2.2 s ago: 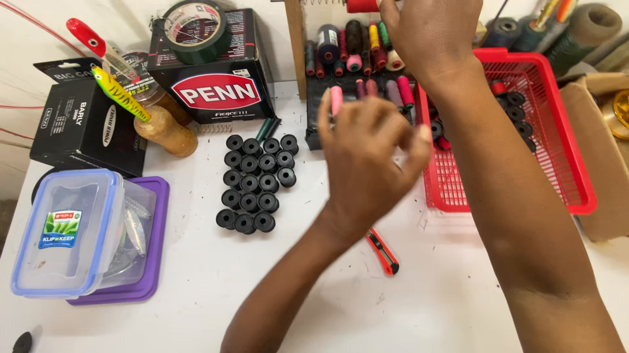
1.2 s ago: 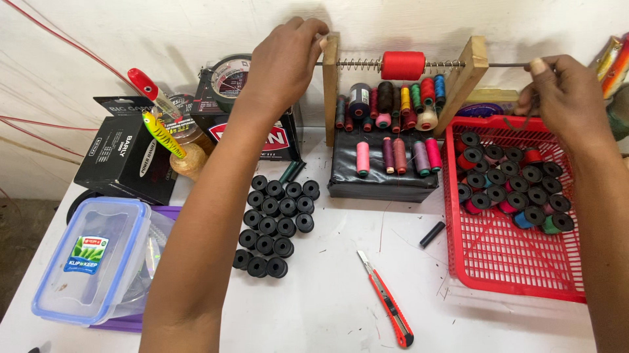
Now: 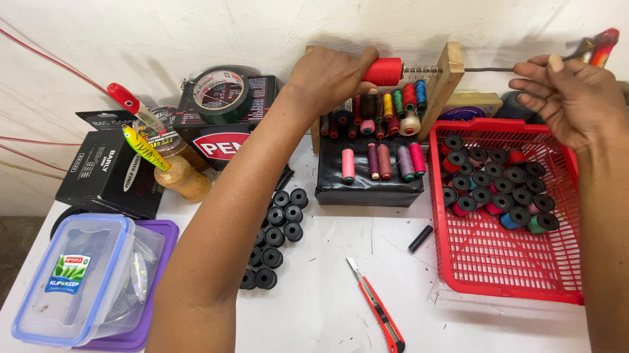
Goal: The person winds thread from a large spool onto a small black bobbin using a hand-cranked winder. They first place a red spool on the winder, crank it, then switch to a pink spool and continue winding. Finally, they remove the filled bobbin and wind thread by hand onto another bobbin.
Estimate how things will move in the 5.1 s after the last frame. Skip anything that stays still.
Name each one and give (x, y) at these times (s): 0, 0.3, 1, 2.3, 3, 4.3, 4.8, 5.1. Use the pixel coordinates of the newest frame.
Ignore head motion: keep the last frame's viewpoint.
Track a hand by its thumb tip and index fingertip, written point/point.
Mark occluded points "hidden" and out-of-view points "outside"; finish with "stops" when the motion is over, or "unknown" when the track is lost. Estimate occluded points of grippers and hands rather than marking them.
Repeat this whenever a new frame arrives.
large red thread spool: (383, 72) (384, 72) (384, 71) (382, 68) (382, 66) (350, 65) (314, 136) (332, 152)
metal crank rod: (476, 70) (478, 69) (482, 68) (489, 71) (494, 71) (496, 73) (485, 73) (485, 73)
left hand: (376, 89)/(361, 60) (377, 90)/(361, 60) (375, 88)/(362, 59) (372, 84)/(360, 55) (369, 85)/(355, 57) (338, 85)/(321, 69) (323, 164)/(294, 158) (349, 172)/(321, 172)
right hand: (546, 59)/(530, 63) (576, 39)/(557, 64) (611, 42)/(586, 58) (618, 58)/(600, 64) (615, 64)/(599, 67) (611, 72)/(599, 70) (551, 63)/(545, 57) (374, 127)/(373, 122)

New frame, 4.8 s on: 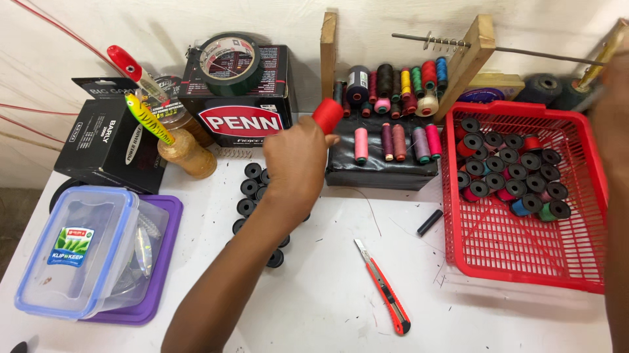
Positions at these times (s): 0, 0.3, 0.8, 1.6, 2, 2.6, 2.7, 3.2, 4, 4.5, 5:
large red thread spool: (327, 115) (341, 134) (326, 144) stops
metal coil spring: hidden hidden hidden hidden hidden hidden hidden hidden (341, 130) (312, 131) (320, 128)
small metal washer: hidden hidden hidden hidden hidden hidden hidden (354, 89) (369, 109) (333, 109) (333, 113)
left hand: (336, 145)/(306, 137) (361, 154)/(332, 154) (307, 105)/(301, 125) (315, 101)/(319, 88) (313, 99)/(322, 91) (315, 99)/(324, 91) (315, 98)/(324, 91) (314, 103)/(319, 93) (368, 105)/(375, 91) (331, 106)/(341, 99) (340, 108)/(351, 105)
right hand: (589, 44)/(583, 37) (395, 106)/(394, 101) (356, 82)/(349, 83) (355, 69)/(356, 67) (359, 68)/(356, 70) (349, 69)/(352, 61) (354, 69)/(351, 60) (358, 85)/(364, 71) (368, 111)/(365, 108) (370, 137)/(373, 139) (359, 148)/(380, 147)

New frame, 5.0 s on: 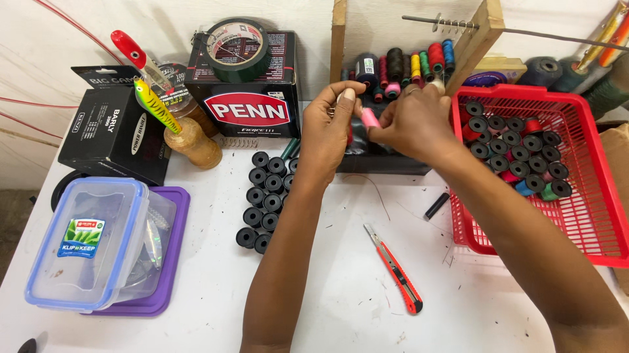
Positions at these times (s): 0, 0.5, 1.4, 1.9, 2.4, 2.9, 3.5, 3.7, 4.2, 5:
light pink thread spool: (370, 119) (379, 101) (383, 41) (376, 23) (411, 23) stops
metal crank rod: (525, 32) (525, 32) (556, 36) (507, 30) (505, 32) (506, 32) (503, 32) (503, 31) (543, 26) (543, 26)
metal coil spring: (331, 112) (308, 119) (363, 65) (373, 57) (383, 49) (380, 49) hidden hidden hidden hidden
small metal washer: (344, 96) hidden hidden hidden hidden hidden hidden hidden hidden (400, 84)
left hand: (351, 91)/(362, 88) (315, 105)/(330, 96) (376, 40)/(381, 43) (369, 25)/(375, 37) (407, 26)/(401, 22) (402, 23)/(405, 24) (373, 42)/(379, 23) (378, 49)/(390, 41) (407, 73)/(419, 61) (393, 78)/(407, 86)
right hand: (367, 133)/(387, 132) (385, 115)/(392, 113) (467, 11)/outside (519, 2)/outside (514, 19)/(504, 15) (509, 23)/(507, 17) (507, 27)/(506, 27) (506, 30)/(505, 30) (449, 37)/(439, 38) (404, 83)/(407, 87)

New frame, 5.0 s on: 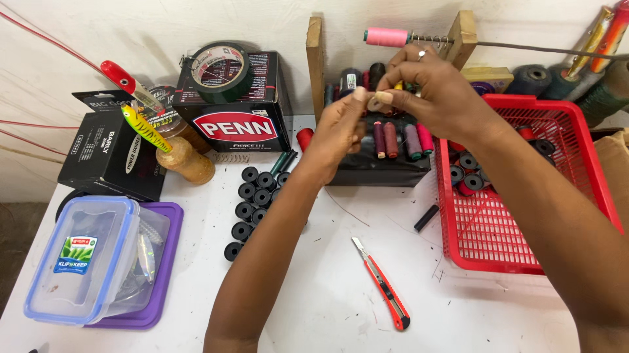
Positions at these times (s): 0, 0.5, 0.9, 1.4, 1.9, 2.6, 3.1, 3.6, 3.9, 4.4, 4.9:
small metal washer: (374, 101) (367, 79) (361, 38) (366, 37) stops
left hand: (366, 96)/(383, 102) (363, 81)/(371, 74) (352, 37)/(356, 33) (364, 36)/(364, 30) (365, 36)/(364, 28) (366, 39)/(365, 29) (366, 37)/(365, 28) (367, 40)/(366, 31) stops
right hand: (377, 100)/(381, 103) (423, 63)/(420, 60) (529, 38)/(532, 35) (516, 44)/(523, 40) (513, 47)/(522, 41) unknown

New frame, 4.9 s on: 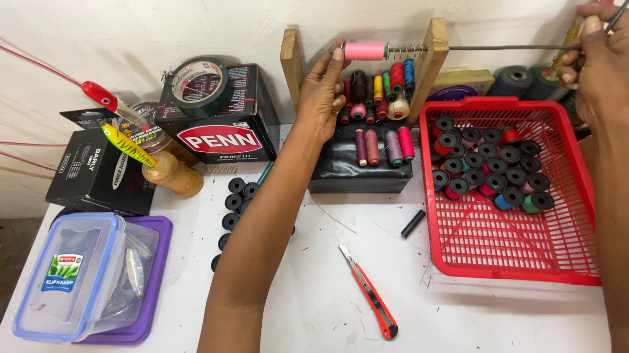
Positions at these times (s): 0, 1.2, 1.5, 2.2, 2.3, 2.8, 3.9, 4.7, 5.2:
metal coil spring: hidden (326, 82) (328, 60) (333, 49) (331, 53) (341, 54) stops
left hand: (342, 52)/(342, 41) (337, 93)/(338, 59) (319, 62)/(322, 52) (335, 62)/(336, 42) (335, 62)/(333, 42) (334, 62)/(336, 51) (333, 62)/(336, 59) stops
right hand: (591, 23)/(580, 14) (585, 30)/(573, 27) (585, 30)/(573, 29) (587, 25)/(576, 24) (582, 25)/(574, 23) (558, 23)/(550, 18) (546, 21)/(537, 16) (544, 23)/(538, 11) (543, 19)/(533, 11)

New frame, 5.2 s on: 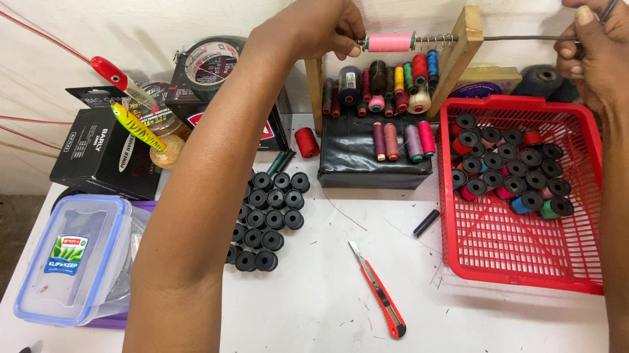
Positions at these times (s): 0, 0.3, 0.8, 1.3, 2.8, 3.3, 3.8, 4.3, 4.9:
metal coil spring: (361, 43) (361, 44) (361, 44) (360, 44) hidden hidden (341, 44) stops
black plastic bobbin: (266, 261) (266, 261) (266, 261) (266, 261) (266, 261) (267, 263) (315, 275) (384, 200) (381, 195)
left hand: (356, 54)/(359, 48) (355, 54)/(362, 41) (356, 55)/(362, 44) (355, 55)/(363, 41) (303, 148)/(289, 134) (250, 272)/(261, 267) (306, 288)/(295, 290) (383, 212)/(371, 184) (380, 208)/(378, 182)
right hand: (581, 13)/(570, 5) (583, 13)/(573, 8) (569, 22)/(566, 10) (544, 19)/(534, 22) (507, 184)/(509, 160) (394, 295)/(371, 231) (385, 279)/(365, 236) (402, 198)/(389, 179) (395, 196)/(384, 182)

